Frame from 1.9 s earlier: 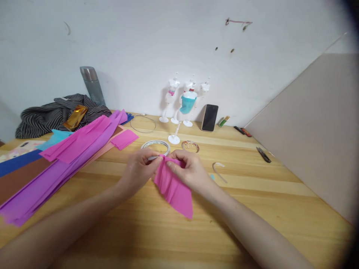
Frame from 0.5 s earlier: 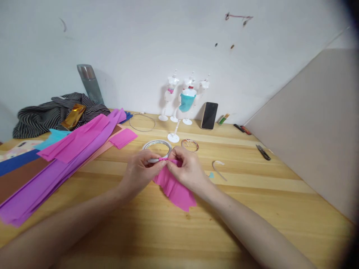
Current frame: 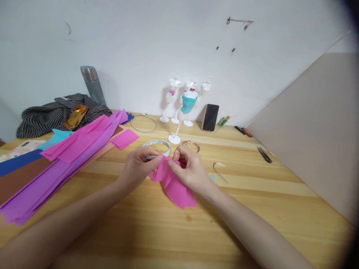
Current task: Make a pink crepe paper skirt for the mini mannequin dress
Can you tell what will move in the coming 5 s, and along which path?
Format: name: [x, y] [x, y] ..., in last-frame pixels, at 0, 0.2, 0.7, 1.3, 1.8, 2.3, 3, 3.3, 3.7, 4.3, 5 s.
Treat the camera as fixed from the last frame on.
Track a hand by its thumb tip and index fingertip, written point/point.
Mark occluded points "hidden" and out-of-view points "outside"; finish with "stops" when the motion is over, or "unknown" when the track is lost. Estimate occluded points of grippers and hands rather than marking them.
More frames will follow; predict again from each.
white tape roll: [156, 149] [157, 149] [156, 148] [157, 148] [158, 148] [159, 148] [161, 148] [163, 144] [166, 140] [164, 144] [162, 147]
left hand: [162, 159]/[161, 164] [162, 159]/[161, 162] [162, 160]/[162, 162] [162, 161]/[163, 164] [163, 161]/[162, 164] [164, 162]/[163, 164] [164, 162]/[163, 155] [163, 161]/[163, 144] [160, 157]/[156, 154] [162, 162]/[160, 163] [158, 154]/[160, 149]
right hand: [169, 161]/[178, 164] [170, 160]/[171, 157] [170, 163]/[172, 169] [171, 163]/[173, 169] [170, 163]/[169, 167] [170, 160]/[174, 164] [167, 159]/[164, 159] [169, 158]/[165, 158] [169, 154]/[167, 153] [167, 157]/[165, 156] [166, 159]/[164, 160]

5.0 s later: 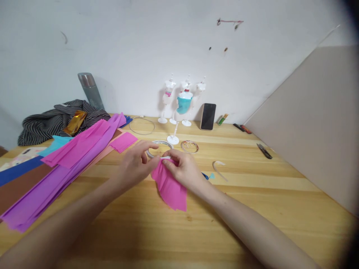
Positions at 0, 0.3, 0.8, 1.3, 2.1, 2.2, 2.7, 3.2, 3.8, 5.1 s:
pleated pink crepe paper sheet: [170, 185] [173, 182] [175, 180] [175, 179] [176, 179] [177, 181] [177, 183] [179, 177] stops
white tape roll: [160, 149] [162, 148] [166, 145] [165, 149] [166, 151] [166, 152] [163, 162] [159, 146] stops
left hand: [156, 156]/[158, 150] [155, 156]/[159, 155] [168, 158]/[166, 154] [168, 161]/[164, 160] [167, 157]/[162, 163] [167, 158]/[163, 164] [169, 162]/[159, 171] [161, 156]/[153, 161] [163, 157]/[154, 162] [164, 159]/[154, 162]
right hand: [164, 160]/[163, 161] [168, 159]/[164, 159] [171, 154]/[169, 157] [171, 156]/[165, 155] [173, 158]/[170, 143] [172, 159]/[170, 145] [171, 166]/[164, 153] [172, 158]/[175, 151] [176, 161]/[183, 168] [174, 157]/[178, 160]

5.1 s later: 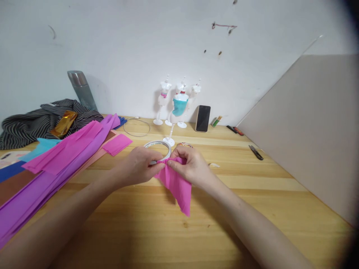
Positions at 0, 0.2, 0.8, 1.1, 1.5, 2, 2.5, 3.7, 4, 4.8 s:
pleated pink crepe paper sheet: [177, 184] [177, 184] [174, 188] [180, 182] [183, 184] [183, 185] [183, 183] [181, 185] [180, 187] [180, 193]
white tape roll: [157, 152] [158, 152] [160, 160] [159, 152] [159, 148] [160, 147] [161, 148] [161, 158] [157, 165] [156, 168]
left hand: [160, 164]/[149, 167] [161, 165]/[149, 168] [166, 165]/[149, 167] [164, 162]/[148, 165] [167, 162]/[149, 167] [170, 164]/[150, 167] [173, 166]/[152, 169] [166, 169]/[150, 173] [162, 152]/[157, 175] [167, 160]/[155, 175]
right hand: [170, 161]/[174, 165] [169, 162]/[177, 165] [165, 166]/[179, 167] [172, 162]/[181, 164] [173, 165]/[172, 169] [172, 166]/[171, 170] [173, 162]/[180, 166] [168, 166]/[181, 166] [166, 164]/[177, 167] [172, 170]/[179, 169]

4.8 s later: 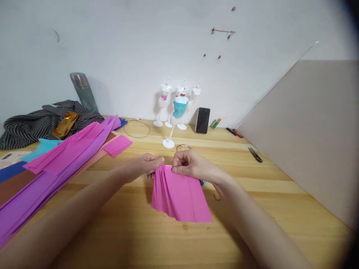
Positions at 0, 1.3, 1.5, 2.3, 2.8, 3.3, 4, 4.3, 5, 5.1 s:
pleated pink crepe paper sheet: [179, 194] [191, 192] [190, 194] [187, 189] [185, 188] [186, 183] [189, 187] [189, 189] [187, 186] [186, 186]
white tape roll: [155, 170] [162, 156] [162, 156] [162, 154] stops
left hand: [166, 161]/[155, 176] [168, 168]/[154, 170] [168, 168]/[155, 170] [171, 167]/[157, 172] [171, 167]/[157, 171] [166, 165]/[155, 169] [167, 167]/[156, 170] stops
right hand: [172, 171]/[178, 170] [177, 167]/[173, 172] [174, 167]/[169, 172] [172, 164]/[178, 172] [172, 163]/[180, 170] [174, 163]/[189, 166] [175, 163]/[179, 170] [174, 165]/[181, 171] [175, 161]/[180, 167] [174, 162]/[180, 167]

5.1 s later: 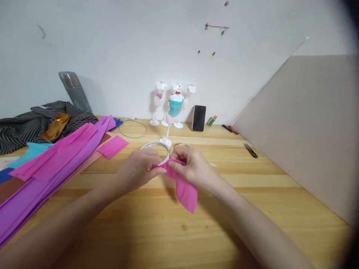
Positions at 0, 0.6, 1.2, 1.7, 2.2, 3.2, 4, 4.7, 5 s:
pleated pink crepe paper sheet: [183, 187] [173, 176] [171, 186] [175, 186] [176, 179] [177, 183] [179, 179] stops
white tape roll: [155, 154] [152, 158] [142, 174] [142, 179] [147, 172] [156, 160] [156, 159] stops
left hand: [166, 168]/[155, 173] [158, 165]/[149, 170] [160, 164]/[146, 178] [164, 170]/[147, 179] [163, 172]/[162, 177] [162, 172]/[154, 174] [163, 173]/[153, 175] [159, 170]/[150, 171] [162, 170]/[151, 172]
right hand: [171, 162]/[176, 167] [175, 166]/[182, 164] [171, 165]/[172, 164] [172, 162]/[172, 163] [177, 161]/[179, 160] [168, 169]/[170, 171] [164, 169]/[174, 166] [164, 167]/[173, 166] [163, 165]/[173, 166]

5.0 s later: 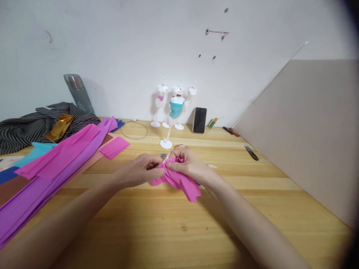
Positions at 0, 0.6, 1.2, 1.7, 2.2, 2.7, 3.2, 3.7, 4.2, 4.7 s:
right hand: [164, 166]/[173, 167] [166, 165]/[172, 164] [166, 171]/[170, 170] [170, 173]/[172, 170] [168, 166]/[172, 165] [167, 171]/[169, 171] [167, 168]/[172, 167] [167, 167]/[173, 167] [166, 167]/[176, 167] [164, 170]/[172, 168]

